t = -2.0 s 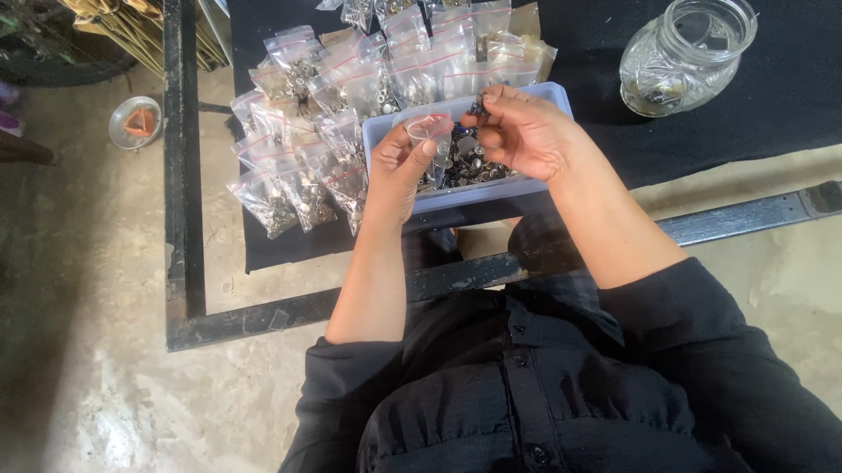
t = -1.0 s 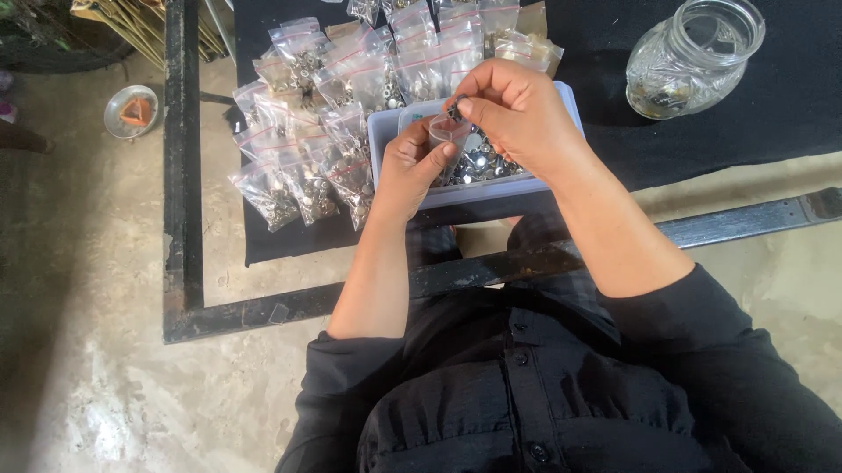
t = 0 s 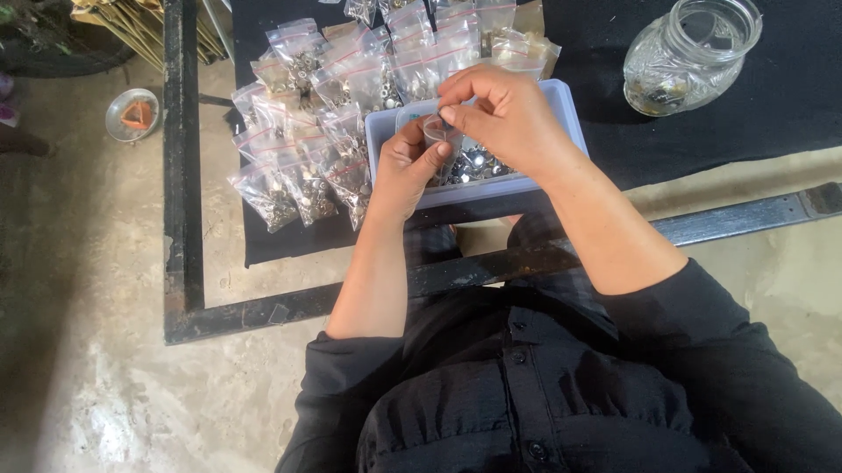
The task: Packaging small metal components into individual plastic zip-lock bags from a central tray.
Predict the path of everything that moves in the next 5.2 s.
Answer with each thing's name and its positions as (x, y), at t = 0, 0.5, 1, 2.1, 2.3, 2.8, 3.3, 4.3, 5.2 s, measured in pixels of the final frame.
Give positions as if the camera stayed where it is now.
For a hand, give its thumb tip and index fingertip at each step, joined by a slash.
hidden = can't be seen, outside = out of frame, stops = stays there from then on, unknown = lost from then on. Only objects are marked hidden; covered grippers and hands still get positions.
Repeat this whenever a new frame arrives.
clear zip-lock bag of metal parts: (441, 145) (441, 143) (444, 148) (452, 146) (444, 137) (449, 118) (449, 123) (452, 152) (527, 10)
left hand: (445, 144)/(446, 128) (442, 143)/(446, 119) (452, 146)/(457, 131) (471, 160)/(467, 136) (463, 151)/(462, 130) (469, 142)/(464, 126) (455, 138)/(457, 119) (445, 131)/(451, 114) (450, 130)/(457, 110)
right hand: (447, 112)/(443, 110) (472, 91)/(451, 74) (465, 120)/(421, 106) (453, 121)/(462, 125) (456, 124)/(454, 81) (469, 102)/(470, 105) (457, 109)/(450, 109) (450, 138)/(449, 131) (539, 4)/(532, 2)

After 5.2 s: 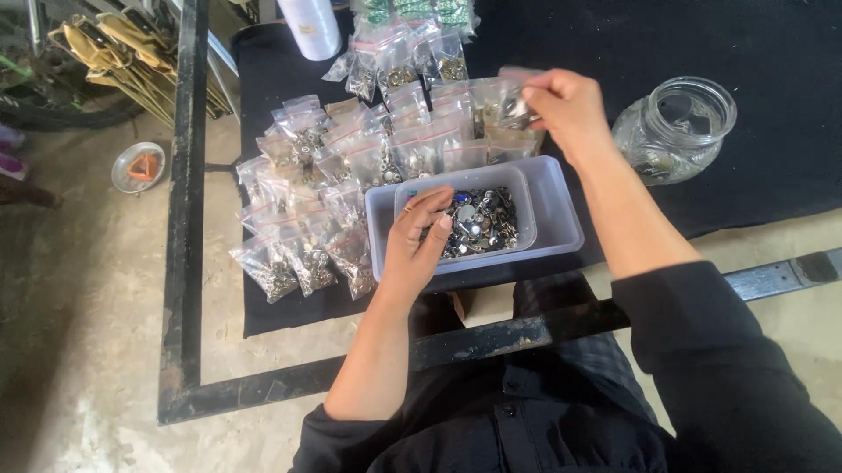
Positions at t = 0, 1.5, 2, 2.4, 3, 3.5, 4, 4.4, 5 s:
clear zip-lock bag of metal parts: hidden (506, 127) (449, 204) (436, 197) (431, 204) (443, 203) (435, 215) (445, 218) (450, 226)
clear zip-lock bag of metal parts: hidden hidden hidden (476, 134) (495, 137) (508, 142) (504, 143) (511, 158) (511, 158)
left hand: (447, 218)/(454, 195) (445, 216)/(447, 188) (461, 227)/(460, 198) (452, 223)/(449, 193) (448, 224)/(440, 188) (455, 225)/(457, 200) (442, 222)/(448, 189) (447, 220)/(463, 206) (465, 223)/(463, 237)
right hand: (527, 93)/(520, 92) (527, 106)/(523, 122) (454, 137)/(450, 140) (469, 129)/(478, 137) (504, 142)/(507, 138) (513, 148)/(517, 116) (513, 147)/(512, 121) (492, 185)/(479, 179) (464, 223)/(463, 223)

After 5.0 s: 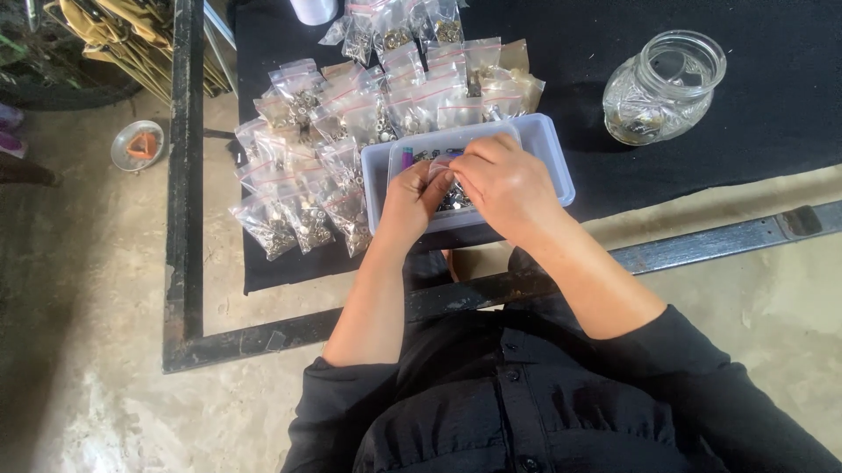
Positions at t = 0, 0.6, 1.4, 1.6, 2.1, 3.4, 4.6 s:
clear zip-lock bag of metal parts: (443, 175) (454, 190) (460, 194) (458, 194) (453, 191) (437, 180) (446, 183)
left hand: (458, 172)/(457, 187) (468, 190)/(470, 183) (473, 202)/(474, 177) (474, 205)/(475, 173) (452, 196)/(470, 171) (449, 180)/(440, 162) (463, 195)/(457, 167)
right hand: (457, 170)/(456, 170) (467, 187)/(459, 182) (474, 195)/(457, 190) (472, 186)/(462, 190) (462, 189)/(454, 201) (487, 186)/(486, 186) (493, 149)/(472, 126)

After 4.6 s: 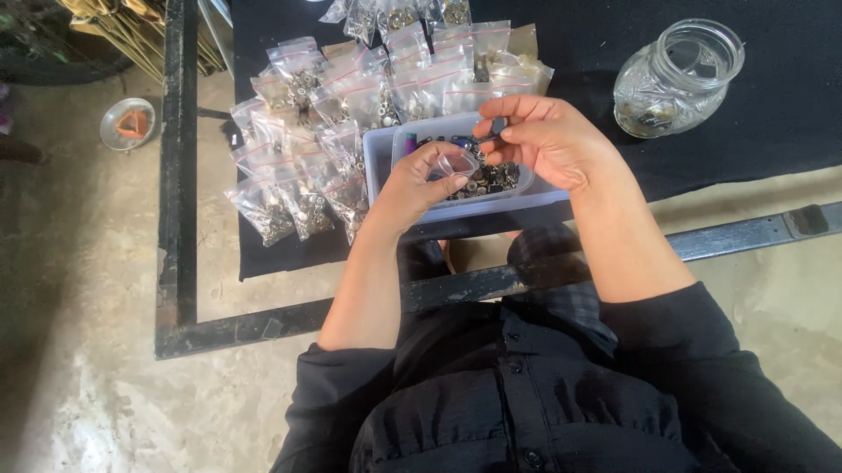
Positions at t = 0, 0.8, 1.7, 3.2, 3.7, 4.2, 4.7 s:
small dark metal components: (497, 127) (464, 143) (460, 146) hidden hidden hidden hidden
small silver metal component: hidden hidden hidden hidden (471, 151) (450, 156) hidden
left hand: (469, 184)/(464, 155) (473, 181)/(467, 153) (472, 181)/(466, 157) (456, 167)/(456, 152) (461, 174)/(455, 148) (463, 175)/(456, 151) (468, 186)/(459, 151)
right hand: (502, 137)/(482, 112) (474, 149)/(450, 145) (467, 151)/(440, 146) (481, 148)/(490, 159) (476, 147)/(476, 142) (455, 153)/(451, 157) (457, 161)/(461, 156)

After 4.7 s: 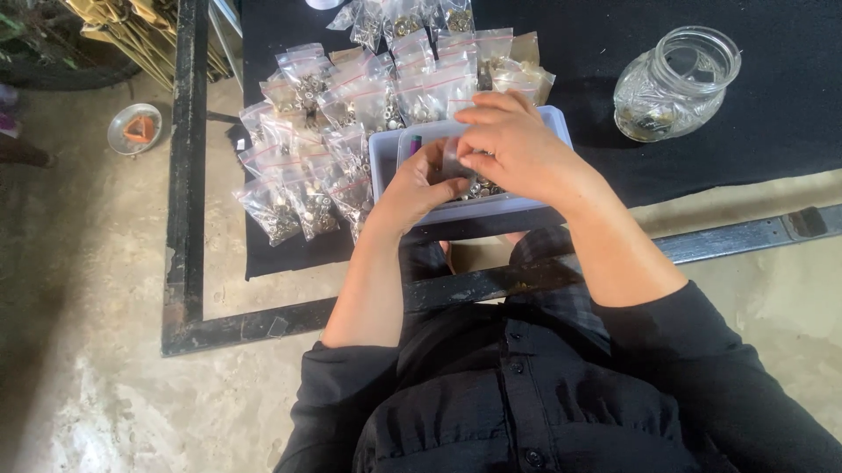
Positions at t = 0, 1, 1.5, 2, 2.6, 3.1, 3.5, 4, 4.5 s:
clear zip-lock bag of metal parts: (455, 162) (443, 146) (442, 145) (458, 152) (465, 161) (463, 162) (460, 159) (463, 159) (466, 164)
small dark metal component: hidden hidden (494, 143) (494, 126) (474, 140) hidden hidden hidden hidden
left hand: (472, 186)/(463, 152) (463, 166)/(459, 131) (463, 165)/(457, 130) (468, 178)/(468, 139) (475, 182)/(474, 161) (476, 183)/(474, 155) (478, 185)/(464, 177) (454, 160)/(465, 157) (450, 155)/(466, 151)
right hand: (461, 161)/(466, 157) (512, 159)/(505, 153) (498, 140)/(499, 147) (494, 117)/(490, 114) (475, 136)/(472, 133) (469, 139)/(483, 159) (468, 155)/(471, 161) (479, 146)/(459, 124) (478, 161)/(474, 161)

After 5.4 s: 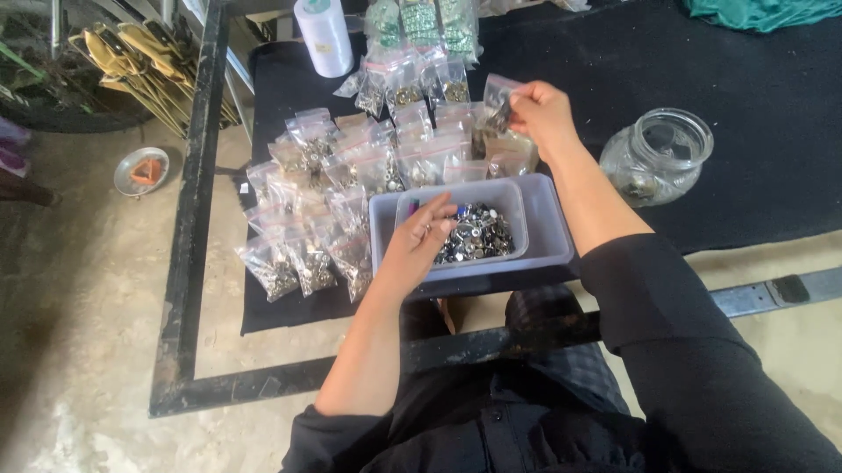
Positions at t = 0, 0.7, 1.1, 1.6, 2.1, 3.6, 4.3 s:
clear zip-lock bag of metal parts: (497, 105) (465, 129) (465, 129) (465, 129) (465, 129) hidden hidden
cloudy zip-lock bag of metal parts: hidden hidden (485, 112) (507, 118) (455, 237) (462, 244) (466, 235)
left hand: (448, 220)/(447, 191) (448, 223)/(449, 194) (448, 224)/(450, 196) (447, 223)/(444, 191) (444, 224)/(459, 217) (454, 234)/(457, 237) (459, 234)/(455, 243)
right hand: (512, 99)/(510, 98) (505, 97)/(500, 100) (497, 102)/(499, 103) (529, 100)/(532, 102) (472, 218)/(469, 198) (465, 230)/(467, 222) (480, 225)/(482, 225)

